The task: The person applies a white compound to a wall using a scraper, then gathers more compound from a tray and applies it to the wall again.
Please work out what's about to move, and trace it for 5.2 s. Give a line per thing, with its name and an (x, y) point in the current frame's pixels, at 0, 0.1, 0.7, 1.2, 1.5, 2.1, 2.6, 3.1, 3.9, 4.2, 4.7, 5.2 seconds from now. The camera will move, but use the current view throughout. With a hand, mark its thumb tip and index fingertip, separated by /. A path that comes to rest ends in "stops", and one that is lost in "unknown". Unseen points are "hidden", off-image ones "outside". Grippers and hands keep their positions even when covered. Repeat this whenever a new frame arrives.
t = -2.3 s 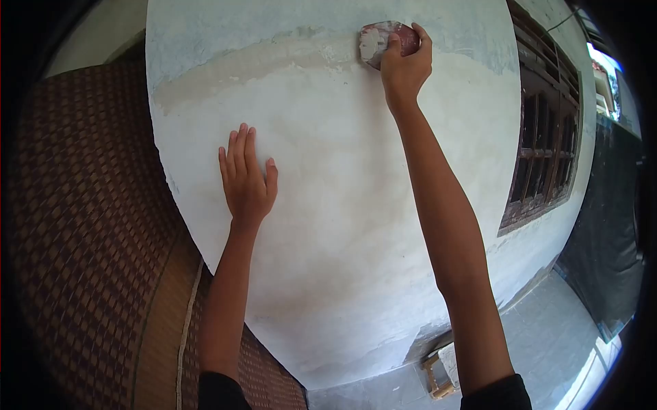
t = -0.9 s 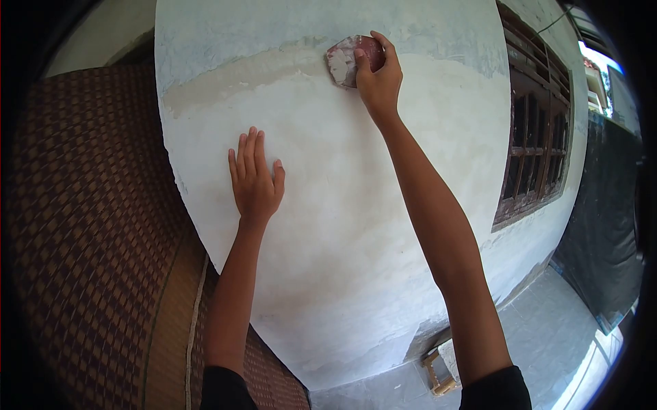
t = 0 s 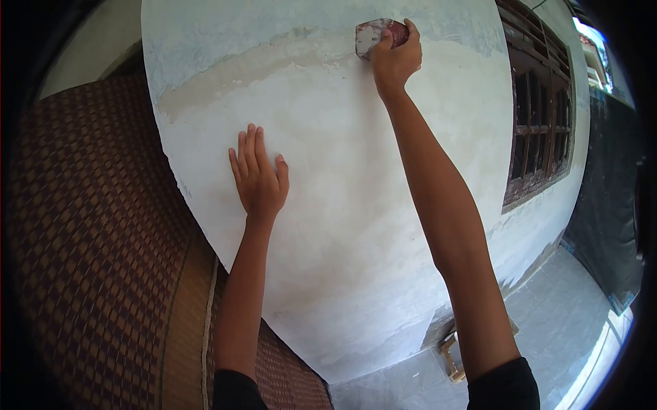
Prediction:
red plastic scraper: (378, 38) (371, 36) (394, 48) (382, 43) (412, 55) (508, 246) (518, 327) (501, 332) (492, 329) (491, 332) (489, 344) (486, 347)
right hand: (386, 31)/(405, 21) (374, 27)/(392, 17) (399, 41)/(418, 32) (389, 36)/(408, 24) (419, 49)/(437, 43) (516, 242)/(513, 239) (524, 323)/(523, 322) (505, 330)/(508, 328) (495, 330)/(492, 327) (495, 331)/(492, 328) (493, 342)/(488, 341) (491, 346)/(484, 345)

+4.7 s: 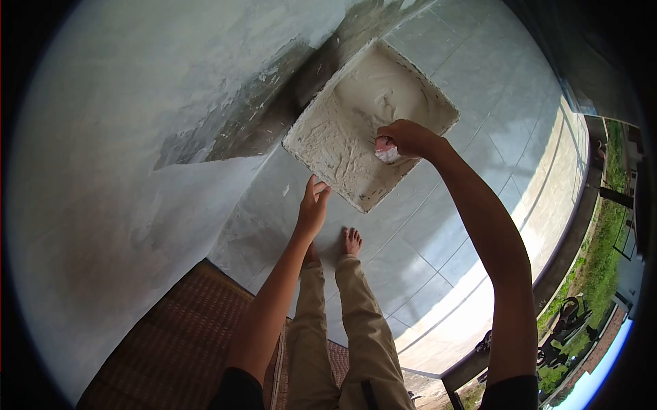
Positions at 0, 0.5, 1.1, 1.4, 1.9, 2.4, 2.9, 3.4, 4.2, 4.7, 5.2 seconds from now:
red plastic scraper: (387, 149) (382, 156) (386, 160) (390, 111) (396, 109) (382, 119) (384, 140) (381, 159) (386, 163) (396, 155) (399, 154)
right hand: (397, 143)/(383, 139) (394, 153)/(375, 151) (387, 155)/(373, 154) (391, 104)/(388, 95) (401, 107)/(402, 99) (386, 115)/(379, 109) (391, 135)/(379, 132) (392, 153)/(376, 152) (382, 160)/(377, 156) (391, 150)/(389, 144) (396, 150)/(388, 142)

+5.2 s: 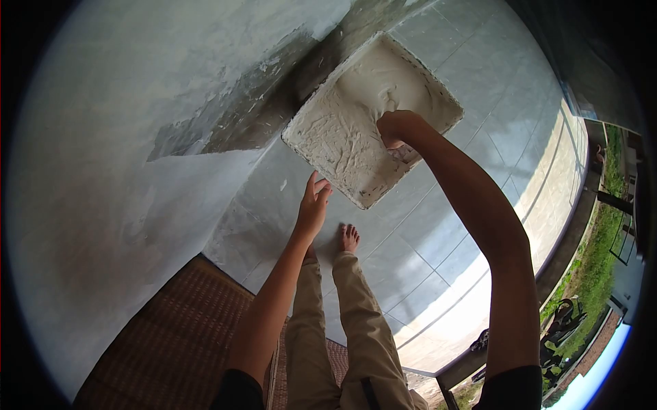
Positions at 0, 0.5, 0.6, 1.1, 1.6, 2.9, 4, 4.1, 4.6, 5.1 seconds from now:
red plastic scraper: (401, 151) (412, 146) (415, 144) (398, 148) (400, 149) hidden hidden hidden hidden hidden
right hand: (398, 146)/(390, 137) (404, 140)/(406, 135) (404, 134)/(408, 129) (388, 147)/(392, 141) (392, 148)/(390, 141) unknown

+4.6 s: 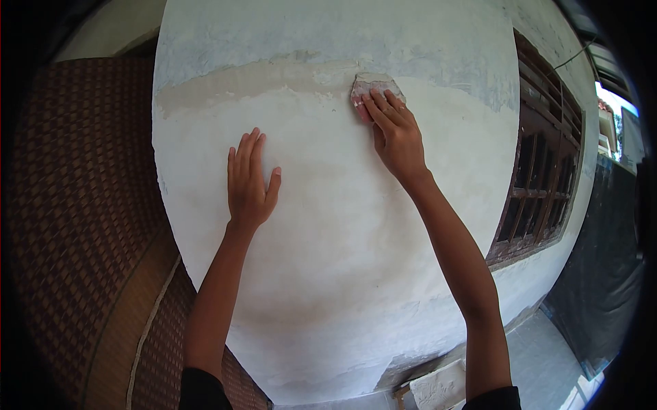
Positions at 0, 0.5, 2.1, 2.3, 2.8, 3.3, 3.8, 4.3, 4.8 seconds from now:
red plastic scraper: (375, 95) (371, 106) (384, 66) (380, 64) (396, 59) (401, 71) (402, 67) (377, 78) (399, 76)
right hand: (375, 118)/(366, 98) (376, 123)/(366, 109) (381, 56)/(380, 35) (381, 57)/(375, 38) (403, 51)/(407, 41) (410, 60)/(421, 50) (408, 59)/(422, 50) (390, 67)/(404, 55) (400, 67)/(413, 56)

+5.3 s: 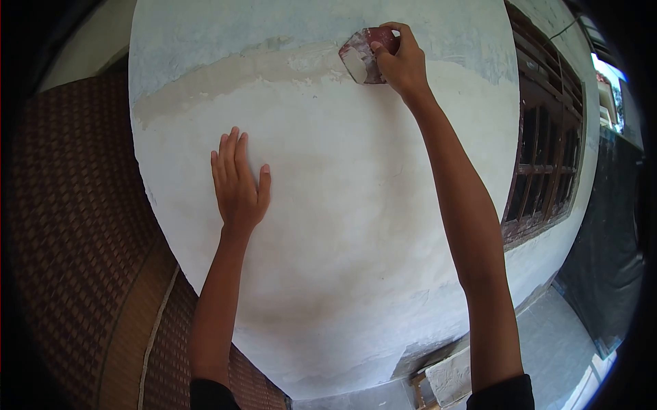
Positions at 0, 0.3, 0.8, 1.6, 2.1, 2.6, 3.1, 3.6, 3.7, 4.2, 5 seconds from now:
red plastic scraper: (368, 54) (357, 48) (387, 42) (364, 50) (374, 54) (372, 51) (380, 61) (408, 61) (382, 59) (405, 62) (417, 56)
right hand: (374, 44)/(384, 29) (370, 33)/(377, 17) (387, 30)/(400, 20) (376, 42)/(393, 31) (380, 45)/(397, 36) (378, 45)/(395, 34) (392, 54)/(407, 42) (412, 53)/(427, 46) (397, 52)/(413, 43) (413, 53)/(426, 45) (423, 48)/(438, 43)

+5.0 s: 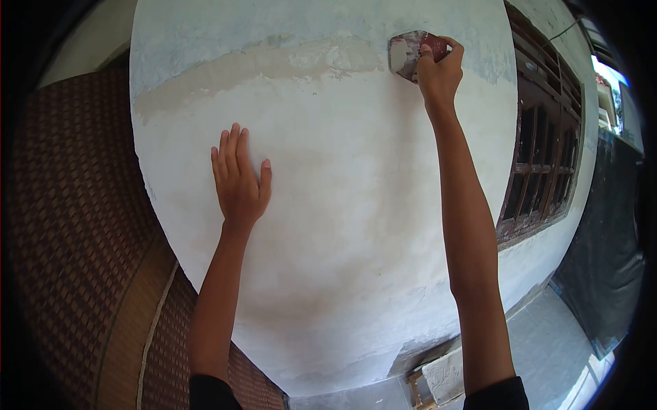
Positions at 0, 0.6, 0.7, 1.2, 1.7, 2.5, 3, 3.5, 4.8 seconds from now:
red plastic scraper: (416, 55) (403, 51) (368, 47) (361, 50) (380, 48) (369, 41) (380, 35) (357, 45) (376, 39)
right hand: (422, 47)/(437, 43) (407, 44)/(422, 36) (379, 39)/(396, 29) (376, 40)/(393, 30) (384, 38)/(400, 29) (378, 33)/(394, 22) (384, 22)/(392, 11) (369, 25)/(373, 13) (381, 27)/(382, 14)

